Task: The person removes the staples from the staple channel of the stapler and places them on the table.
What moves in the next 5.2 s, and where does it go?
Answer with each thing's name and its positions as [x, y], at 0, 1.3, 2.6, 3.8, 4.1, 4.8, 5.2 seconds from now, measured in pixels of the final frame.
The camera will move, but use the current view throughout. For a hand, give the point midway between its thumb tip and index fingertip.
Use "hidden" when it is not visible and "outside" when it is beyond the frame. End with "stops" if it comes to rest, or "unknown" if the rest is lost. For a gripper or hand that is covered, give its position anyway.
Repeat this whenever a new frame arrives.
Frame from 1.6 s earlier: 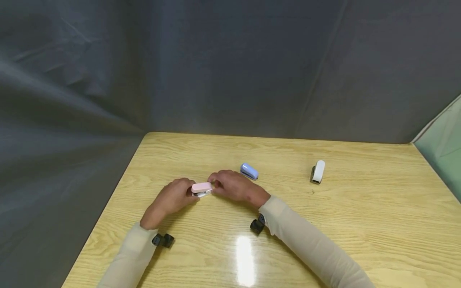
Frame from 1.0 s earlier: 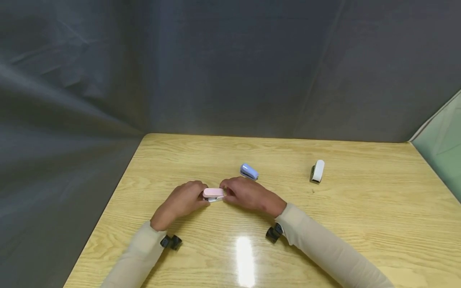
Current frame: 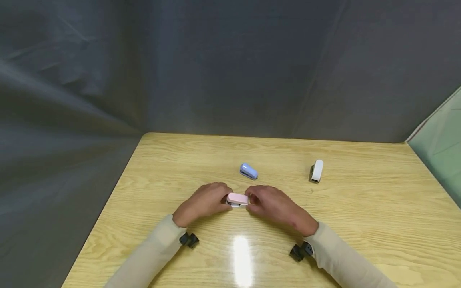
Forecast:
pink stapler: [238, 200] [250, 201] [250, 202] [255, 203] stops
left hand: [234, 206] [248, 208] stops
right hand: [252, 202] [258, 203] [259, 201] [269, 204] [271, 204] [273, 199] [272, 190]

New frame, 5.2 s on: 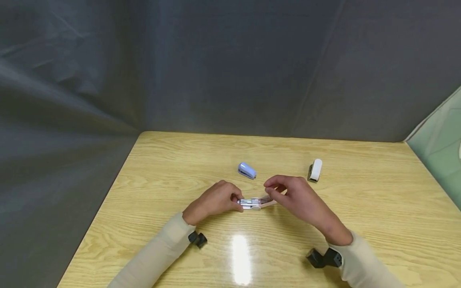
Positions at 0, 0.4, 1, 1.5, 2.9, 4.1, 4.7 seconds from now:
pink stapler: [255, 204] [250, 205] [246, 205] stops
right hand: [270, 190] [257, 195] [253, 196] [252, 201] [249, 204] [251, 203] [256, 209]

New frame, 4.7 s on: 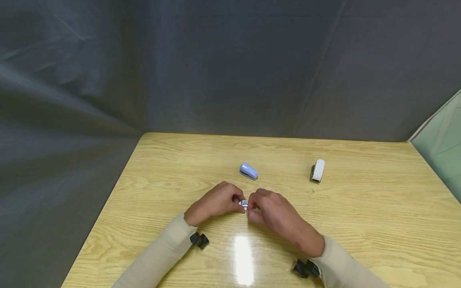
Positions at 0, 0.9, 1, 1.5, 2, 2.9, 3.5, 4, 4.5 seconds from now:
pink stapler: [244, 205] [256, 204] [256, 204] [257, 204] [257, 204] [257, 204] [254, 204] [245, 200] [233, 193]
left hand: [249, 209] [249, 209] [249, 209] [249, 209] [249, 209] [249, 209] [247, 209] [240, 205] [228, 196]
right hand: [258, 210] [265, 233] [265, 234] [265, 237] [266, 236] [276, 200] [272, 200] [262, 195] [247, 189]

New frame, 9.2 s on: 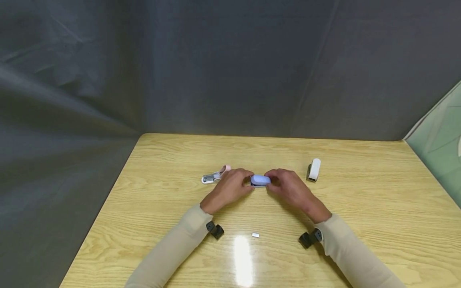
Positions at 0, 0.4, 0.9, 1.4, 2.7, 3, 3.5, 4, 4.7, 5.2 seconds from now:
blue stapler: [260, 181] [259, 188] [256, 196] [255, 197] [256, 198] [256, 197] [259, 197] [260, 197] [262, 199] [264, 199]
left hand: [260, 182] [258, 190] [255, 197] [256, 201] stops
right hand: [271, 182] [270, 190] [267, 198] [260, 200] [261, 200] [262, 198] [263, 199] [268, 198] [271, 199] [274, 199]

